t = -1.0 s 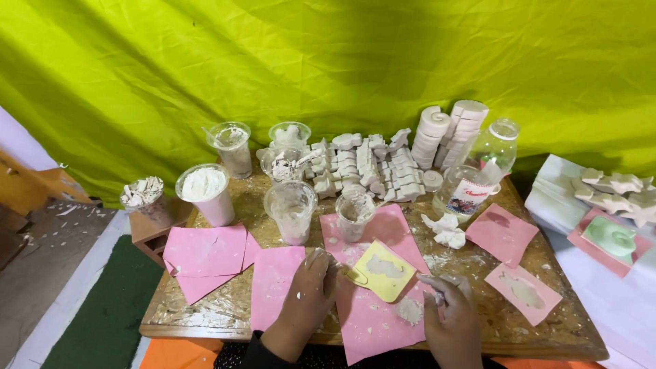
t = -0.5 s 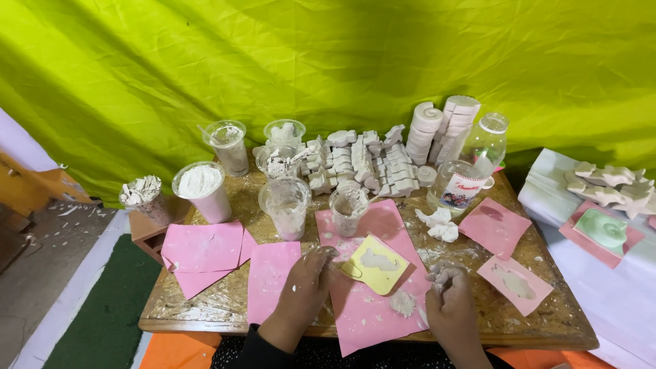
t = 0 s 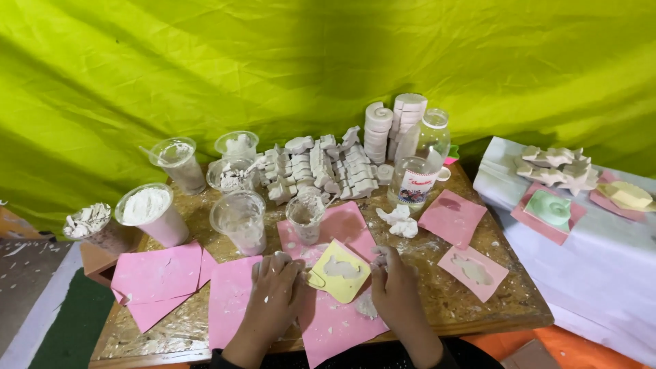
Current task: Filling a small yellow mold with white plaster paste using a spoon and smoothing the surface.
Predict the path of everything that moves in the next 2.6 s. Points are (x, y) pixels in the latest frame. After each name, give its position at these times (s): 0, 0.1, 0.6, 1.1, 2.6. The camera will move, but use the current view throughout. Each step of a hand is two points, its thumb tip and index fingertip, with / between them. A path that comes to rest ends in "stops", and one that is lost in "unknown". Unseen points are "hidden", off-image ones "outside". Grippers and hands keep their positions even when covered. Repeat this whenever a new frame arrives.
small yellow mold filled with plaster: (340, 271) (344, 273) (403, 259) stops
small pink mold filled with plaster: (473, 271) (473, 271) (473, 271) (473, 271) (328, 274)
left hand: (304, 278)/(304, 271) (306, 276)/(309, 269) (369, 253)/(362, 254) (367, 251)/(368, 251) (297, 270)/(300, 262)
right hand: (379, 270)/(373, 254) (381, 271)/(381, 258) (439, 261)/(442, 251) (503, 251)/(511, 250) (344, 274)/(342, 270)

